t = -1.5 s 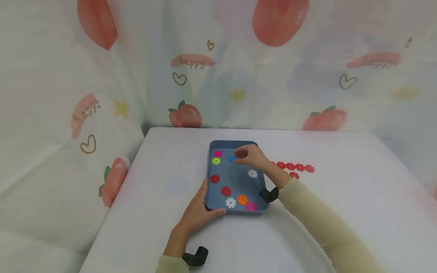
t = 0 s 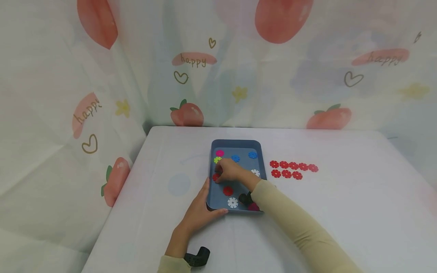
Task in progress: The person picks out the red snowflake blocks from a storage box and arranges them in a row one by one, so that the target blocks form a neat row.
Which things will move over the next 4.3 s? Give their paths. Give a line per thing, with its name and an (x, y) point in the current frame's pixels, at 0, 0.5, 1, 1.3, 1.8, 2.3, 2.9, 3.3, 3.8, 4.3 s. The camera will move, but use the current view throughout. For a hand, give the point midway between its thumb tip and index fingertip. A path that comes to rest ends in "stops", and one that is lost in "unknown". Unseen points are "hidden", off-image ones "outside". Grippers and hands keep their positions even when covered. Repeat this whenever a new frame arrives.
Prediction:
red snowflake block: (216, 177) (216, 177) (217, 176) (217, 174) (224, 172) (243, 165) (274, 166) (292, 170) (307, 175) (309, 175)
right hand: (223, 176) (224, 177) (225, 176) (225, 173) (232, 170) (252, 163) (283, 164) (299, 168) (315, 171) (318, 173)

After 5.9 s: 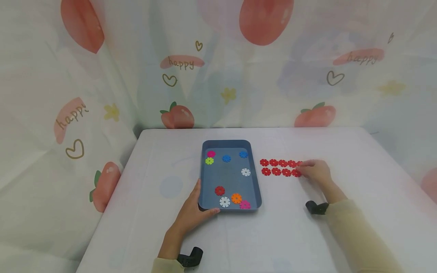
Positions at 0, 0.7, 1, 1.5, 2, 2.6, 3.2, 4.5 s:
red snowflake block: (220, 191) (220, 191) (220, 191) (219, 191) (219, 190) (221, 189) (232, 179) (308, 173)
right hand: (304, 166) (256, 167) (237, 176) (225, 186) (225, 188) (226, 189) (239, 177) (319, 170)

